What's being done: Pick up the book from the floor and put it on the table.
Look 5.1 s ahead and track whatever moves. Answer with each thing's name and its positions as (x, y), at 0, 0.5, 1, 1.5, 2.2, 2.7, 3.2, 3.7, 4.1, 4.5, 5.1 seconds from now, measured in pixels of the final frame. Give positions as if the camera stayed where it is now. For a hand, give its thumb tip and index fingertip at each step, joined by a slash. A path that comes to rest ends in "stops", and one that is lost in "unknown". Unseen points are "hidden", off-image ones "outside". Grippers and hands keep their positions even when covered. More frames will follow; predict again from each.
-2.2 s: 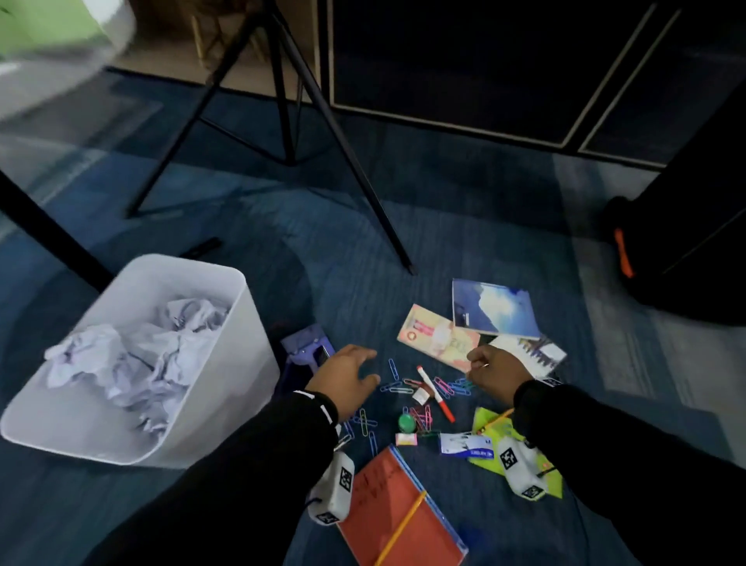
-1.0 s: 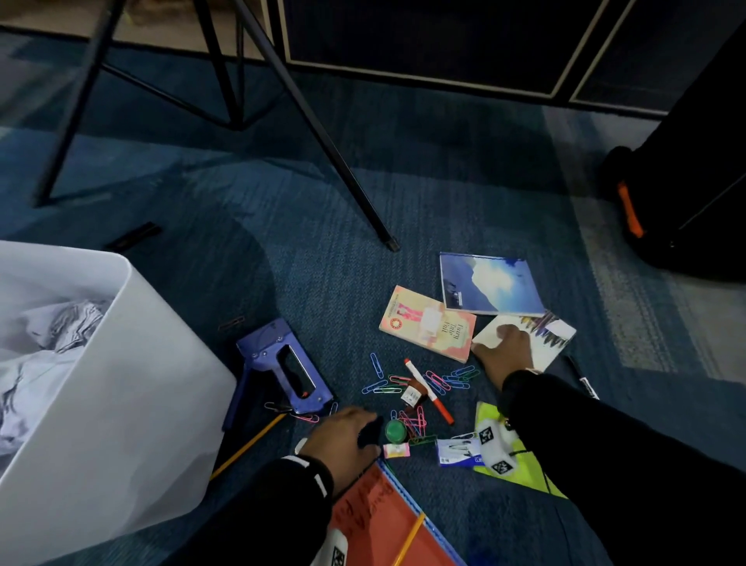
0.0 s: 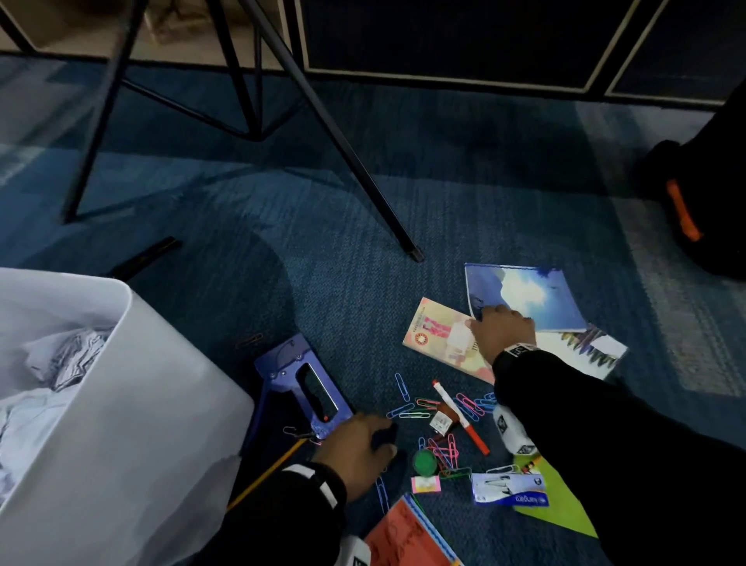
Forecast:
blue book with mountain cover: (525, 298) (460, 299) (368, 231) outside outside outside outside stops
red book with blue spine: (408, 539) (408, 539) (408, 539) (408, 539) (408, 539) (408, 539) (408, 539) (408, 539) (408, 539) outside (416, 540)
left hand: (394, 440)/(392, 413) (394, 353)/(387, 366) (288, 157)/(333, 216) outside unknown
right hand: (473, 320)/(487, 316) (469, 330)/(467, 320) (462, 247)/(425, 220) outside outside outside outside (402, 377)/(396, 363) (446, 497)/(440, 503) (449, 480)/(443, 476) (486, 410)/(486, 407)

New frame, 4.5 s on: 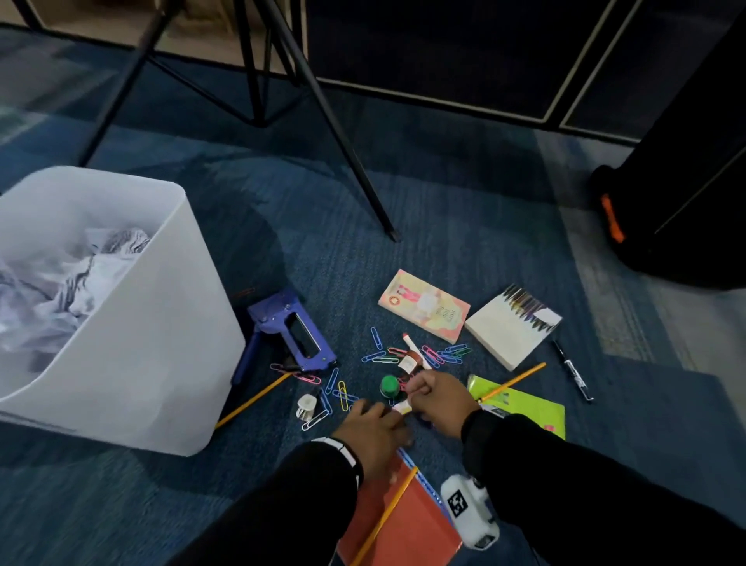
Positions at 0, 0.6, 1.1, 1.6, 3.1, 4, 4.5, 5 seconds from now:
red book with blue spine: (396, 513) (383, 458) (388, 350) (309, 154) outside outside stops
blue and white staple box: (459, 413) (459, 413) (459, 413) (459, 413) (459, 413) (459, 413) (459, 413) (476, 415)
left hand: (391, 481)/(402, 445) (369, 417)/(375, 400) (362, 323)/(356, 311) (222, 92)/(214, 94) outside (366, 234)/(343, 198) (463, 387)/(451, 356) (463, 408)/(453, 383)
right hand: (413, 403)/(408, 399) (446, 357)/(447, 353) (425, 290)/(422, 315) (347, 70)/(349, 76) outside (405, 227)/(403, 218) (506, 372)/(507, 363) (499, 409)/(497, 382)

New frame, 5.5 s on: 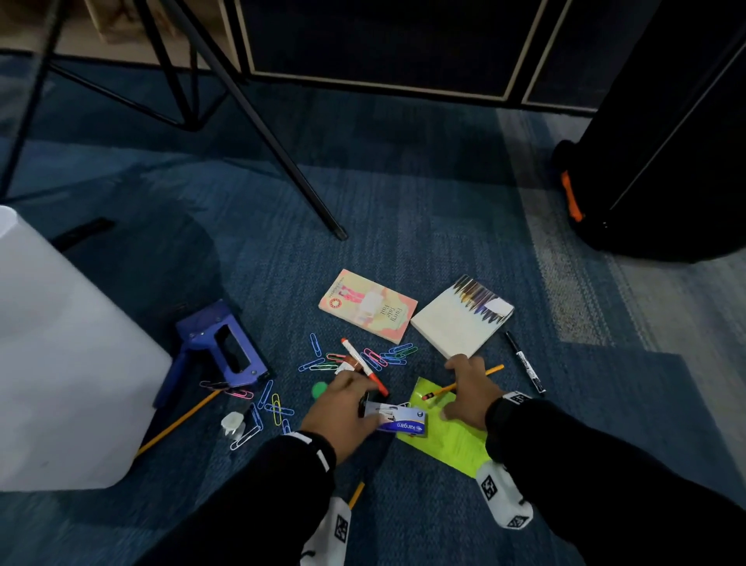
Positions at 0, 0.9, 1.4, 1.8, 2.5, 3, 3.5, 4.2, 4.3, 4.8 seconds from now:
lime green book: (452, 432) (325, 332) (165, 126) outside outside outside stops
blue and white staple box: (396, 419) (388, 437) stops
left hand: (383, 414)/(381, 383) (298, 323)/(312, 298) (117, 118)/(116, 71) outside outside outside (244, 199)/(246, 182) (336, 335)/(335, 323) (335, 337)/(333, 331) (314, 301)/(314, 279)
right hand: (438, 418)/(447, 370) (333, 296)/(341, 287) (197, 83)/(202, 72) outside outside outside (315, 208)/(318, 196) (370, 322)/(384, 294) (369, 321)/(384, 288) (372, 290)/(368, 280)

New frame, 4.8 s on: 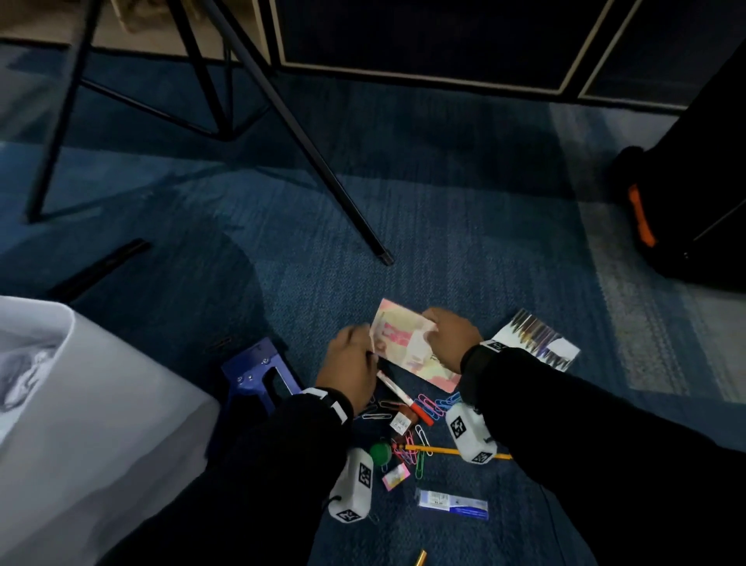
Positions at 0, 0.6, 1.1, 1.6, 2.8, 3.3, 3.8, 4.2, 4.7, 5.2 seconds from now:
pink and cream paperback: (415, 344) (308, 250) outside outside hidden hidden hidden hidden hidden outside
white book with pen illustrations: (536, 344) (536, 344) (536, 344) (536, 344) (536, 344) (540, 364) (531, 359) (524, 352) (397, 279) outside
left hand: (370, 352)/(368, 324) (247, 239)/(257, 223) unknown
right hand: (428, 333)/(422, 319) (334, 218)/(375, 148) outside outside (453, 302)/(455, 291) (503, 376)/(527, 365) (502, 376)/(573, 368) (510, 373)/(539, 375) (408, 329)/(415, 293) (82, 2)/outside

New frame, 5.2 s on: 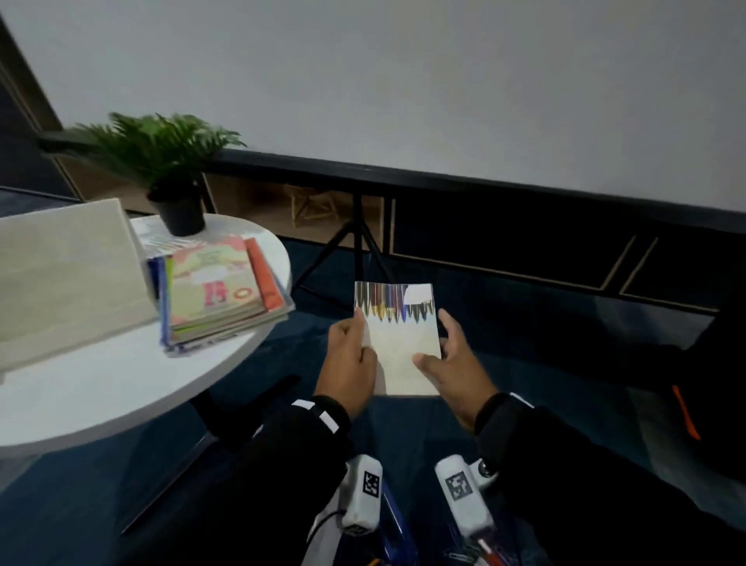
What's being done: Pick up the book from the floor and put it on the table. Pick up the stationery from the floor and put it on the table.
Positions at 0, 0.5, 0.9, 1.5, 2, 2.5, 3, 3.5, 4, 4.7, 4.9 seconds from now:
white book with pen illustrations: (397, 337) (265, 252) (210, 270) (208, 270) (215, 288) stops
small green-capped paint jar: outside outside outside outside outside outside outside outside outside (431, 533) (415, 503)
small brown-capped paint jar: outside outside outside outside outside outside outside outside (478, 559) (449, 521) (433, 489)
left hand: (365, 345)/(358, 305) (261, 270)/(240, 236) (198, 282)/(190, 268) (240, 287)/(233, 269) (398, 383)/(394, 363) (447, 511)/(443, 491) outside outside/(461, 564) outside/(459, 561) (441, 544)/(433, 535) (427, 514)/(423, 502)
right hand: (415, 356)/(433, 311) (298, 271)/(286, 233) (240, 285)/(235, 270) (277, 278)/(282, 269) (398, 373)/(398, 366) (464, 502)/(466, 495) outside outside/(472, 550) outside/(475, 555) (437, 540)/(432, 497) (425, 506)/(419, 473)

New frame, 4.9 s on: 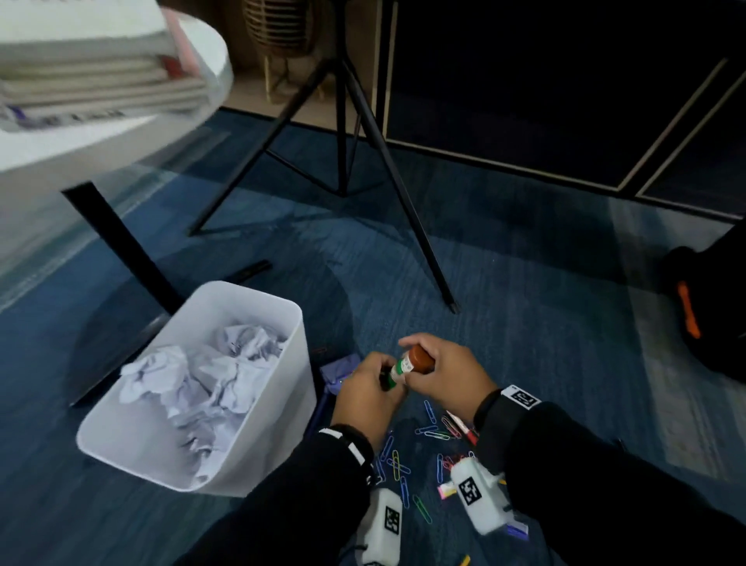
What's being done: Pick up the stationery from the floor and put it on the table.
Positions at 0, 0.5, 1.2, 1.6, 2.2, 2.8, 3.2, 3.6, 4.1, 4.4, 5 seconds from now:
small green-capped paint jar: (392, 376) (284, 212) outside outside hidden hidden hidden hidden hidden outside outside
small brown-capped paint jar: (414, 361) (307, 173) outside outside outside outside outside outside outside stops
left hand: (404, 386)/(401, 374) (309, 237)/(295, 204) outside outside outside outside outside outside outside outside outside
right hand: (403, 378)/(398, 346) (283, 211)/(280, 157) outside outside outside outside outside outside outside outside outside

